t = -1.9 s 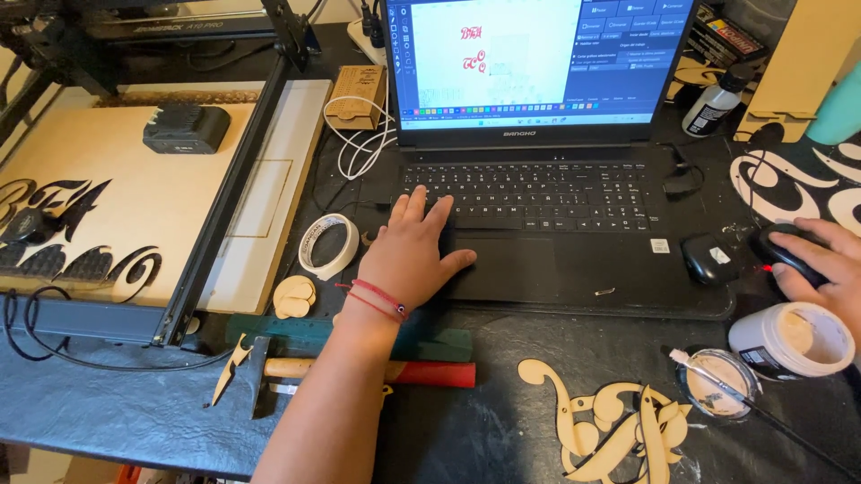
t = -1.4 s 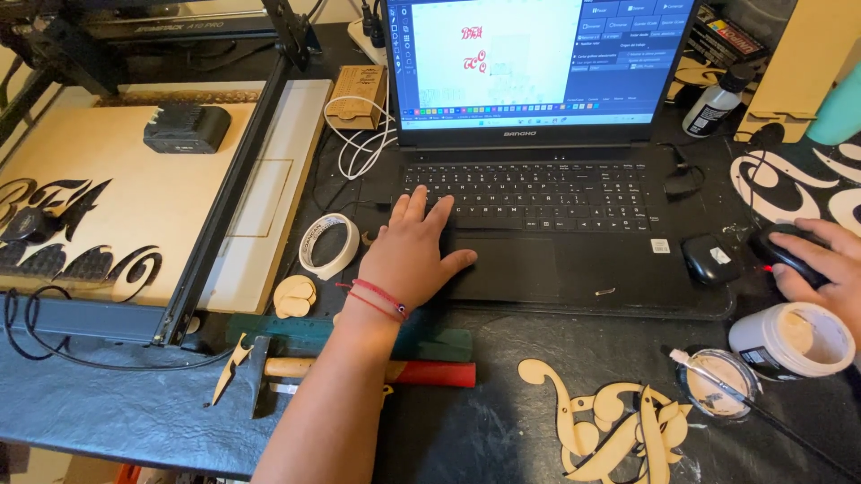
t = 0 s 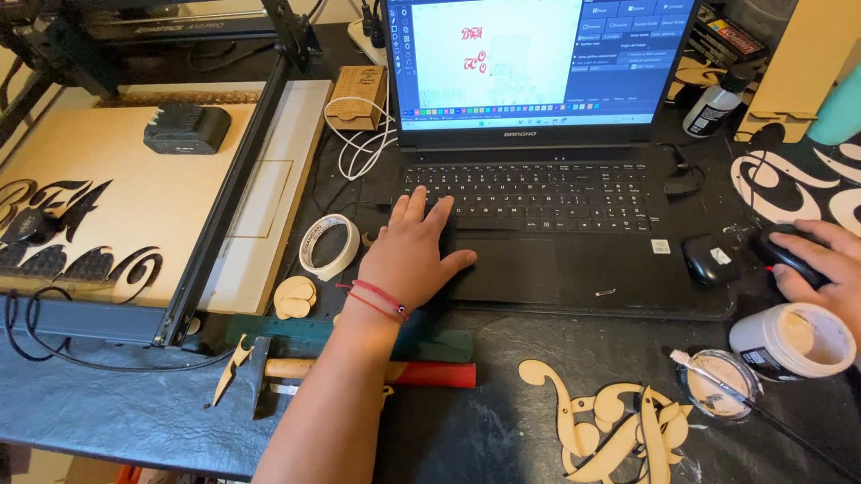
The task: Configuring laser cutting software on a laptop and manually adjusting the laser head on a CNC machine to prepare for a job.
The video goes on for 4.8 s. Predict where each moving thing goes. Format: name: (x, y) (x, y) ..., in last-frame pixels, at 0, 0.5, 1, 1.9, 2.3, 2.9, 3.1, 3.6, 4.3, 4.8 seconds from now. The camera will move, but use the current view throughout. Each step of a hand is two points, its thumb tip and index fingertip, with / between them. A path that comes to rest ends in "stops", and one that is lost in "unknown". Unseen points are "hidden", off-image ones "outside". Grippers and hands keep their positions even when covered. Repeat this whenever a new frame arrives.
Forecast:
black computer mouse: (790, 253) (791, 251) (792, 254) hidden hidden (803, 266) (796, 257) (796, 255) (799, 256) (792, 255)
right hand: (781, 265)/(777, 234) (782, 265)/(780, 231) (783, 265)/(791, 227) (677, 237)/(678, 201) (673, 239)/(673, 204) (789, 276)/(796, 236) (788, 272)/(795, 234) (788, 270)/(803, 236) (791, 270)/(796, 230) (782, 269)/(787, 238)

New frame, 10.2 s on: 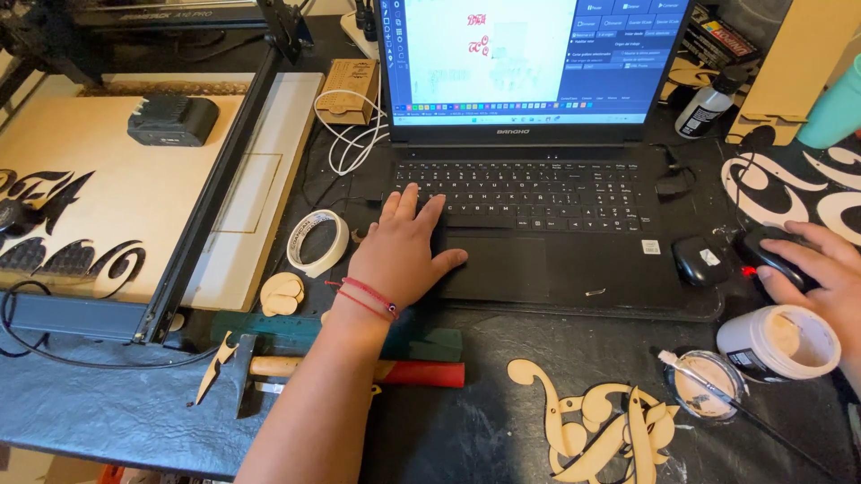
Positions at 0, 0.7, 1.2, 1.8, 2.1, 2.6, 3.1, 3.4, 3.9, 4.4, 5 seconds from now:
left hand: (464, 254)/(439, 198) (464, 254)/(439, 198) (465, 255)/(440, 199) (465, 255)/(440, 199) (465, 254)/(440, 199) (465, 254)/(440, 199) (467, 256)/(442, 200) (467, 259)/(444, 202) (465, 256)/(442, 201) (490, 260)/(470, 201) (525, 274)/(507, 216)

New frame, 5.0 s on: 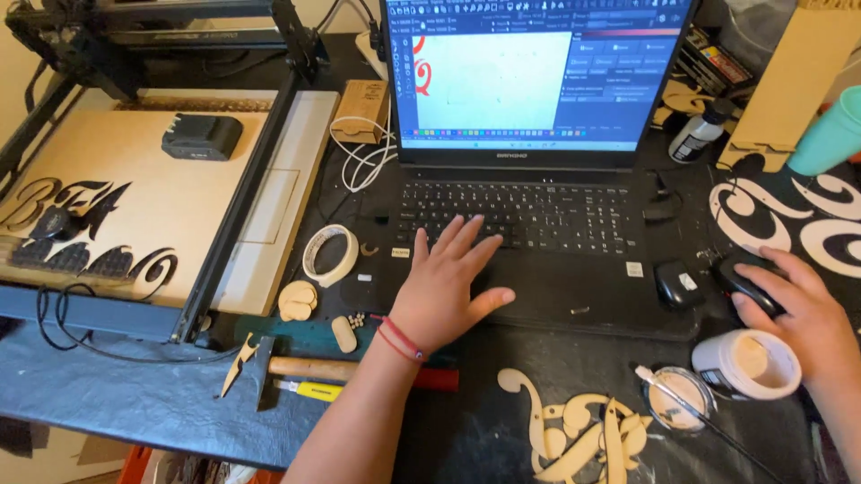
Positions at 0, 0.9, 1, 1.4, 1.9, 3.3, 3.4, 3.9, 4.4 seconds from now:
left hand: (512, 295)/(498, 240) (503, 291)/(493, 247) (503, 292)/(493, 247) (501, 291)/(491, 246) (498, 290)/(488, 245) (494, 288)/(484, 242) (495, 289)/(485, 243) (496, 290)/(487, 246) (504, 290)/(494, 247)

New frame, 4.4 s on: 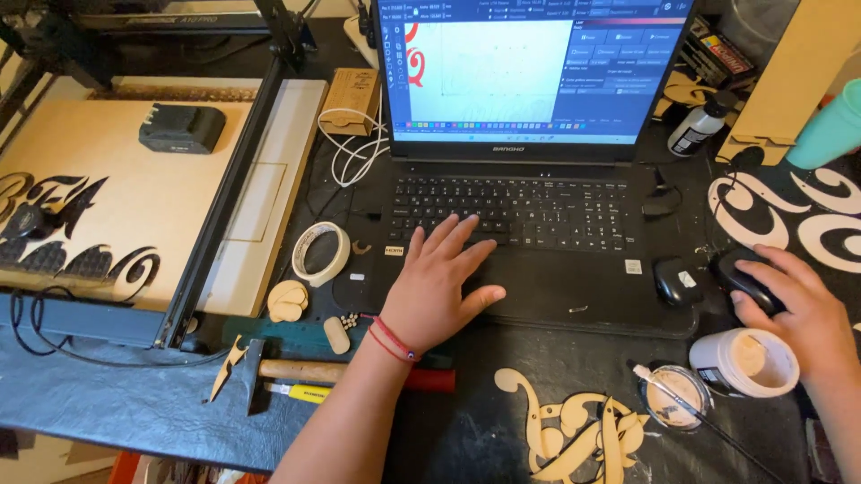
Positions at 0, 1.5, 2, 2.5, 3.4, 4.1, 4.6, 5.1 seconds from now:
left hand: (503, 291)/(492, 245) (487, 278)/(454, 224) stops

